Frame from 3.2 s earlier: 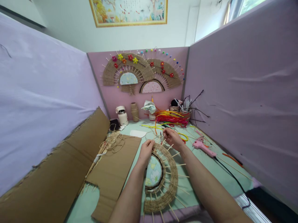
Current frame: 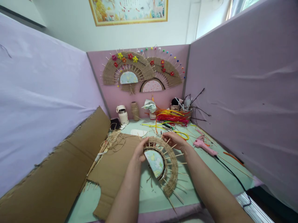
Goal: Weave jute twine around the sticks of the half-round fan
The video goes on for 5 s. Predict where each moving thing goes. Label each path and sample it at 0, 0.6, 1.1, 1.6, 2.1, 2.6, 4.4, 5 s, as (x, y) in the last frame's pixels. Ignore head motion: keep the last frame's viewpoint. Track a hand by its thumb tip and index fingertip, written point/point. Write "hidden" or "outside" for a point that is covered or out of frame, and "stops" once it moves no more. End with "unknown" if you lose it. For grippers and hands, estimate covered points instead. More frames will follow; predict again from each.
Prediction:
half-round woven fan with sticks: (162, 162) (160, 159) (159, 157) (156, 151) (156, 148) (148, 137) (142, 135) (142, 135)
strand of jute twine: (162, 134) (164, 132) (166, 130) (166, 131) (166, 132) (166, 129) hidden (177, 122)
left hand: (149, 138)/(152, 138) (151, 141)/(153, 139) (148, 140)/(150, 139) (145, 137)/(147, 135) (145, 136)/(147, 133) (139, 134)/(139, 128) (132, 135)/(131, 128) (133, 136)/(132, 128)
right hand: (162, 134)/(164, 138) (163, 129)/(163, 137) (169, 125)/(166, 130) (171, 122)/(165, 132) (164, 130)/(164, 135) (166, 126)/(164, 130) unknown

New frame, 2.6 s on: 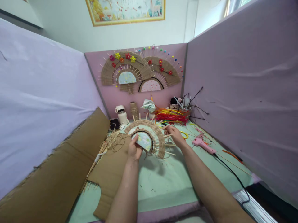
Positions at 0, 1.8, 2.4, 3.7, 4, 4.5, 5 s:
half-round woven fan with sticks: (147, 136) (141, 135) (141, 135) (152, 140) (151, 139) (147, 139) (144, 137)
strand of jute twine: (165, 129) hidden (176, 122) (163, 127) (164, 128) (168, 130) (163, 131)
left hand: (138, 134)/(138, 128) (131, 135)/(130, 128) (132, 136)/(131, 128) (142, 136)/(143, 130) (142, 135)/(142, 130) (140, 135)/(138, 133) (137, 134)/(134, 132)

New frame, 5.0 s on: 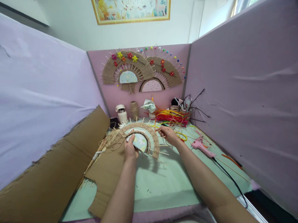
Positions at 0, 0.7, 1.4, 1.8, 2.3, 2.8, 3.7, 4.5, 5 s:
half-round woven fan with sticks: (142, 138) (144, 129) (139, 132) (134, 131) (131, 131) (129, 132) (124, 132) (119, 135) (117, 137)
strand of jute twine: (162, 132) (162, 132) (162, 131) (160, 131) (161, 131) (164, 132) (163, 133) (166, 138) (166, 140)
left hand: (135, 134)/(133, 131) (135, 133)/(133, 132) (142, 135)/(146, 132) (139, 134)/(143, 132) (135, 133)/(138, 131) (134, 134)/(138, 131) (136, 133)/(136, 126) (127, 134)/(133, 127) (122, 135)/(133, 129)

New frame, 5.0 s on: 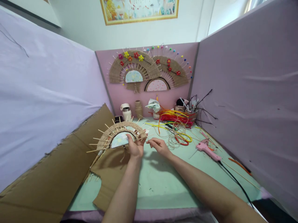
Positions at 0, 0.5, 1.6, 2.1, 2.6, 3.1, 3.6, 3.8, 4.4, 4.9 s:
half-round woven fan with sticks: (122, 134) (123, 133) (132, 131) (135, 130) (139, 130) (141, 131) (141, 130) (141, 131) (143, 131) (146, 131)
strand of jute twine: (170, 139) (171, 138) (171, 134) (169, 133) (169, 132) (170, 132) (170, 132) (170, 131) (168, 131) (167, 132)
left hand: (127, 133)/(138, 128) (133, 131)/(140, 129) (141, 131)/(145, 127) (145, 133)/(147, 128) (148, 138)/(154, 138) (148, 138)/(154, 137) (147, 140)/(154, 135) (147, 140)/(154, 135) (146, 142)/(153, 137) (148, 141)/(155, 139)
right hand: (150, 141)/(147, 144) (153, 139)/(151, 141) (157, 134)/(156, 137) (160, 132)/(160, 134) (161, 132)/(161, 134) (159, 133)/(160, 137) (162, 131)/(160, 133) (163, 130)/(162, 132) (166, 129)/(165, 130) (164, 129)/(164, 132)

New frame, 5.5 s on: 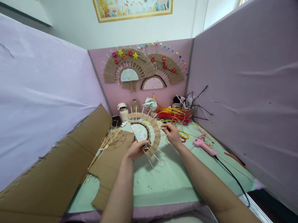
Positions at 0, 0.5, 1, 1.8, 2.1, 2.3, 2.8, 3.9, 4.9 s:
half-round woven fan with sticks: (146, 130) (146, 130) (145, 132) (150, 134) (150, 134) (151, 135) (152, 138) (154, 134) (155, 143)
strand of jute twine: (164, 129) (165, 129) (166, 128) (166, 130) (168, 128) (169, 128) (172, 127) (170, 127) (175, 124)
left hand: (149, 141)/(149, 140) (146, 136)/(146, 137) (143, 137)/(143, 137) (143, 137)/(147, 138) (145, 137)/(147, 138) (145, 138)/(147, 139) (146, 140)/(148, 143) (146, 135)/(147, 138) (149, 142)/(149, 146)
right hand: (162, 127)/(161, 128) (163, 127)/(162, 128) (166, 125)/(165, 125) (163, 127)/(163, 130) (166, 124)/(166, 125) (169, 123)/(168, 124) (172, 121)/(171, 122) (167, 124)/(166, 126) (175, 120)/(174, 120)

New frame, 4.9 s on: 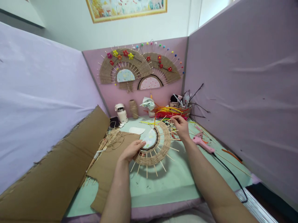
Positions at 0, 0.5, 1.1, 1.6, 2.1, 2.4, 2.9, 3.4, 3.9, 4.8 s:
half-round woven fan with sticks: (153, 142) (152, 140) (151, 142) (155, 145) (158, 148) (155, 142) (157, 141) (162, 163) (160, 171) (160, 172)
strand of jute twine: (172, 123) (168, 125) (170, 125) (172, 123) (173, 121) (170, 124) (172, 123) (166, 132) (159, 137) (159, 134)
left hand: (147, 142)/(146, 146) (145, 139)/(148, 142) (144, 140)/(146, 145) (148, 143)/(148, 149) (150, 145)/(149, 151) (148, 141)/(149, 146) (150, 139)/(150, 143) (146, 143)/(146, 152) (149, 137)/(149, 142) (151, 139)/(151, 142)
right hand: (172, 119)/(171, 119) (165, 122)/(164, 123) (169, 122)/(167, 123) (172, 119)/(173, 121) (173, 118)/(172, 119) (166, 123)/(166, 124) (170, 117)/(168, 124) (160, 134)/(162, 136) (155, 141)/(157, 142) (159, 126)/(158, 132)

